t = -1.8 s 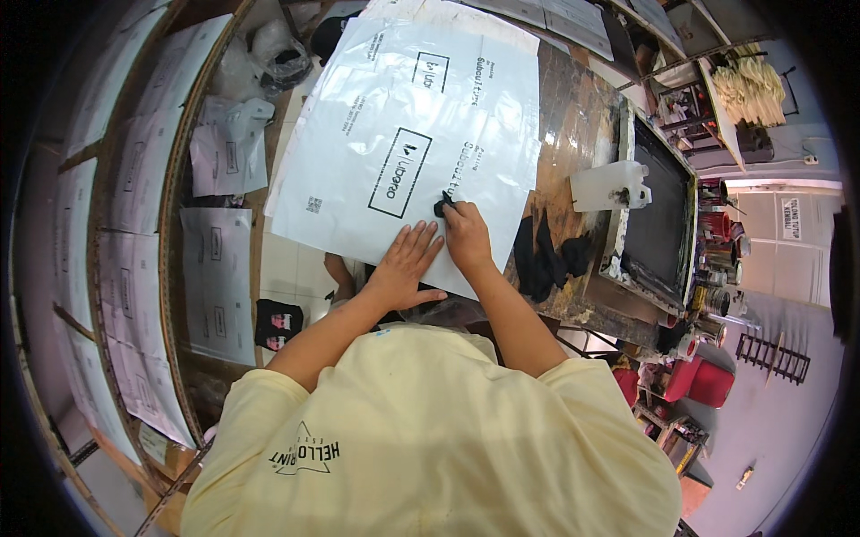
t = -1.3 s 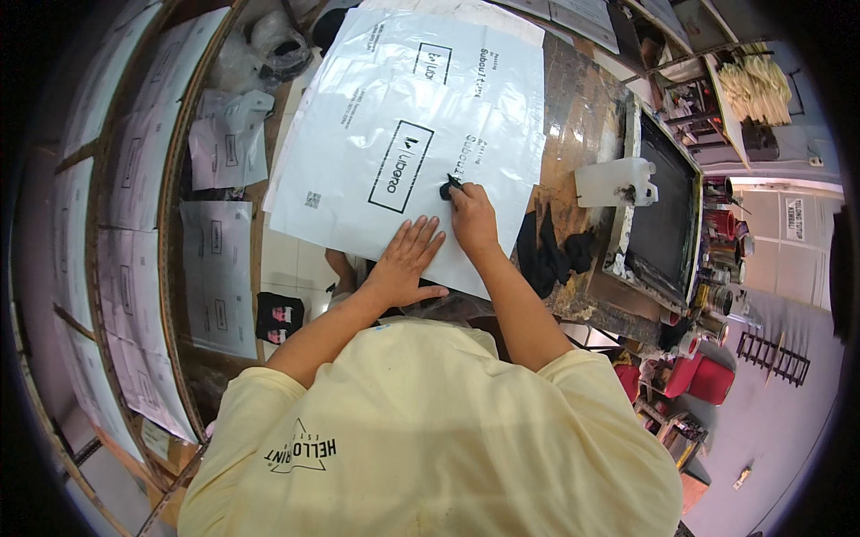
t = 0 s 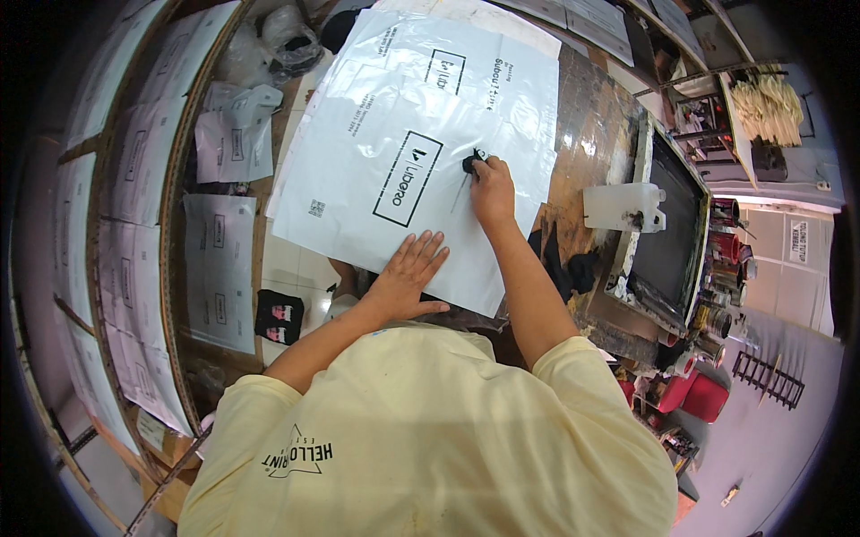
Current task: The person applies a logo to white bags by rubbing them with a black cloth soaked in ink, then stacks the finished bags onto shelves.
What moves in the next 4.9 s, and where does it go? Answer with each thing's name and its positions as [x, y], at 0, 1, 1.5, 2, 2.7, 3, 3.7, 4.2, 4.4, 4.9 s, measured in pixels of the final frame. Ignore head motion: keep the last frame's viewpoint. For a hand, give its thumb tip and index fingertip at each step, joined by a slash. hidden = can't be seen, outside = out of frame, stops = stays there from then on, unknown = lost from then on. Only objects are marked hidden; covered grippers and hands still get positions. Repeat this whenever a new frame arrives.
small black rag: [473, 162] [508, 169] [476, 208] [459, 216] [451, 214] [449, 212] [469, 172] [484, 149] [489, 151] [487, 171]
right hand: [478, 174]/[473, 167] [510, 162]/[513, 164] [479, 208]/[479, 200] [466, 212]/[463, 205] [457, 227]/[453, 212] [457, 223]/[452, 213] [477, 184]/[473, 172] [490, 158]/[491, 151] [495, 158]/[496, 155] [492, 178]/[493, 171]

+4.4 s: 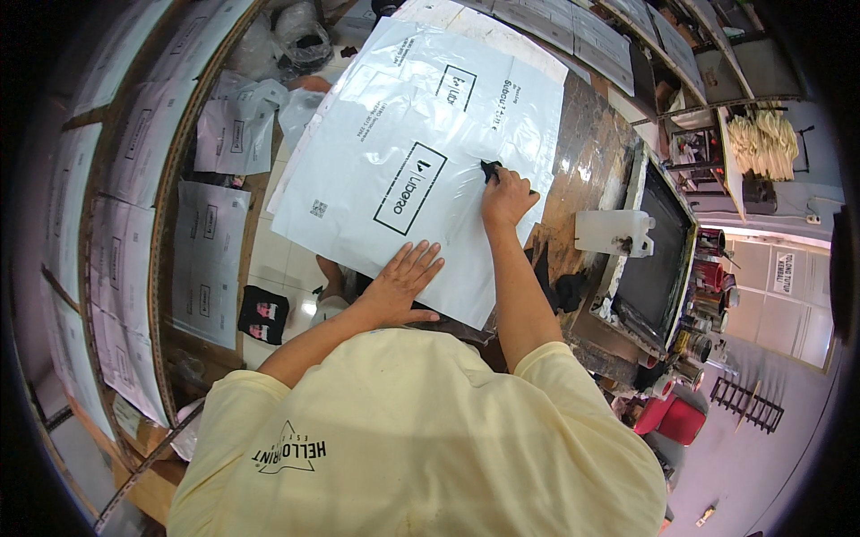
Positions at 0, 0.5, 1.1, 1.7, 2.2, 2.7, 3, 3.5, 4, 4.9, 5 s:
small black rag: [489, 169] [486, 189] [492, 176] [479, 200] [515, 237] [527, 302] [574, 335] [562, 335] hidden hidden hidden
small black rag: hidden hidden hidden hidden hidden hidden hidden hidden [574, 287] [559, 236] [555, 235]
right hand: [494, 176]/[496, 173] [490, 195]/[491, 189] [498, 182]/[499, 177] [487, 205]/[483, 196] [522, 231]/[525, 224] [528, 296]/[530, 285] [575, 337]/[581, 330] [557, 339]/[568, 331] [579, 294]/[584, 291] [567, 238]/[574, 233] [559, 235]/[566, 227]

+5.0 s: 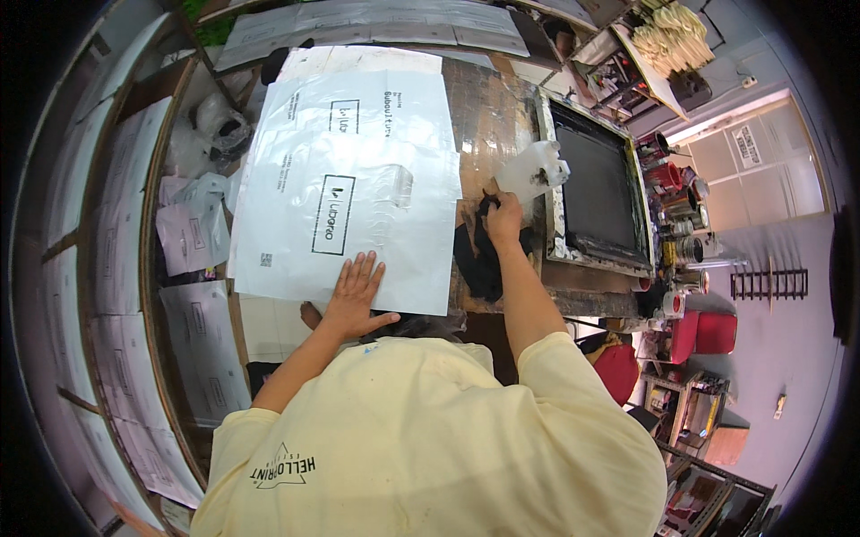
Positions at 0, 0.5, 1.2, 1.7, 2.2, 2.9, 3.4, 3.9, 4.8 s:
small black rag: [488, 204] [485, 201] [555, 144] [557, 141] [555, 144] [584, 181] [574, 132] [562, 144] [384, 241]
translucent plastic jug: [529, 172] [529, 172] [529, 172] [529, 172] [527, 174] [553, 141] [531, 156] [528, 175] [528, 175]
right hand: [491, 203]/[495, 193] [489, 204]/[489, 198] [559, 150]/[559, 140] [559, 145]/[559, 141] [544, 175]/[561, 143] [583, 171]/[572, 161] [553, 150]/[579, 130] [560, 153]/[566, 143] [390, 256]/[386, 249]

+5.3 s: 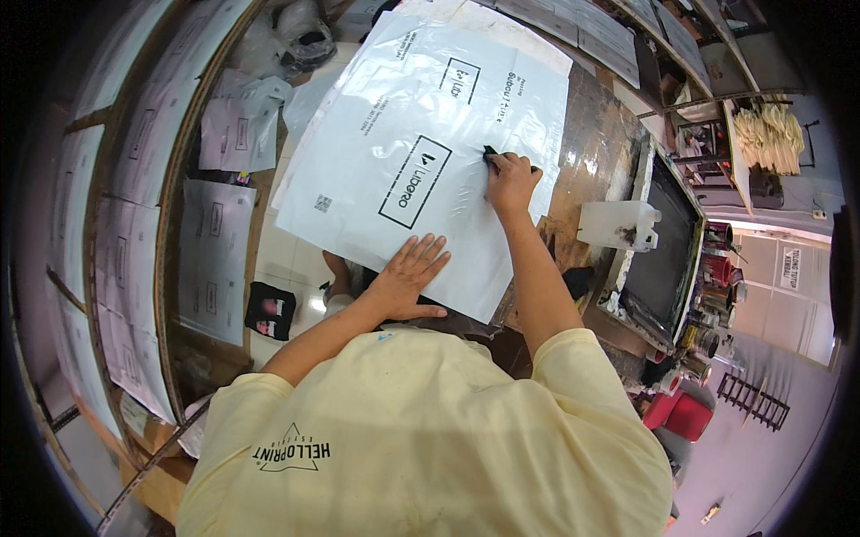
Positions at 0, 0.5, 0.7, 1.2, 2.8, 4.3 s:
small black rag: [490, 157] [453, 220] [474, 163] [473, 199] [466, 214] [582, 257]
right hand: [492, 171]/[488, 161] [461, 237]/[452, 225] [478, 179]/[473, 168] [477, 216]/[473, 205] [474, 221]/[469, 216] [581, 264]/[587, 253]

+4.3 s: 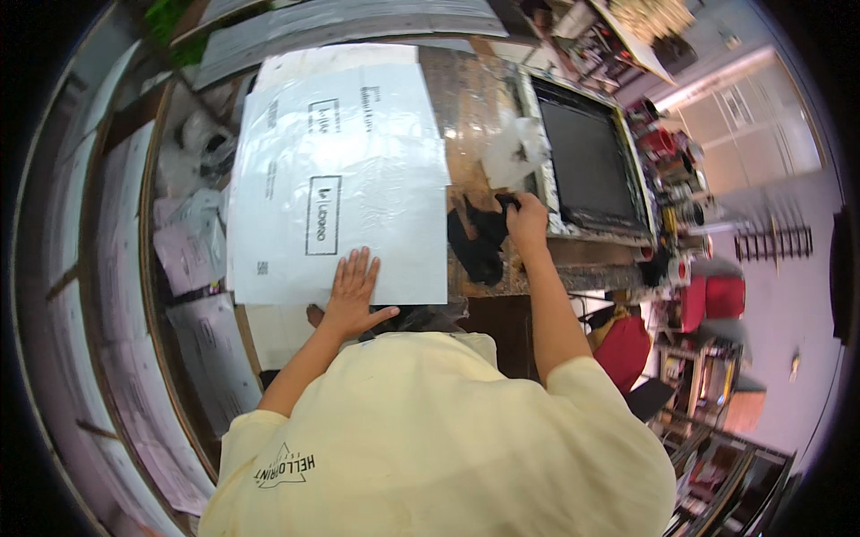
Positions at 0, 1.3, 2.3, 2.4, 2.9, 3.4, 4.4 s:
large black cloth: [476, 246] [394, 232] [376, 245] [378, 193] [388, 216] [387, 236] [381, 191]
right hand: [510, 208]/[510, 196] [410, 214]/[404, 199] [398, 255]/[379, 238] [399, 212]/[383, 195] [405, 235]/[391, 215] [401, 254]/[384, 237] [398, 217]/[383, 198]

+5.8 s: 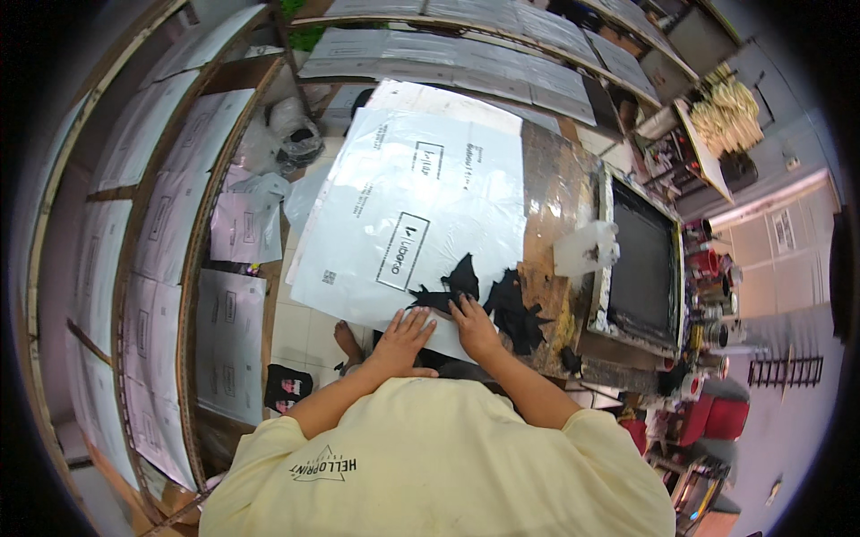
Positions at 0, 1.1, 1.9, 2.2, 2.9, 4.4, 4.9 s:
white plastic bag with printed logos: [417, 216] [417, 216] [417, 216] [417, 216] [414, 214] [435, 153] [448, 161]
large black cloth: [454, 286] [504, 292] [557, 299] stops
thin black fabric scrap: hidden [423, 306] [509, 343] [498, 369] hidden hidden hidden
left hand: [437, 374]/[432, 321] [406, 322]/[415, 308] [476, 327]/[481, 332] [446, 349]/[457, 345] [309, 285]/[293, 283] [330, 160]/[334, 154] [381, 194]/[382, 198]
right hand: [462, 316]/[452, 298] [515, 307]/[514, 290] [480, 343]/[480, 329] [483, 369]/[483, 360] [481, 314]/[505, 304] [588, 157]/[584, 147] [563, 174]/[561, 168]

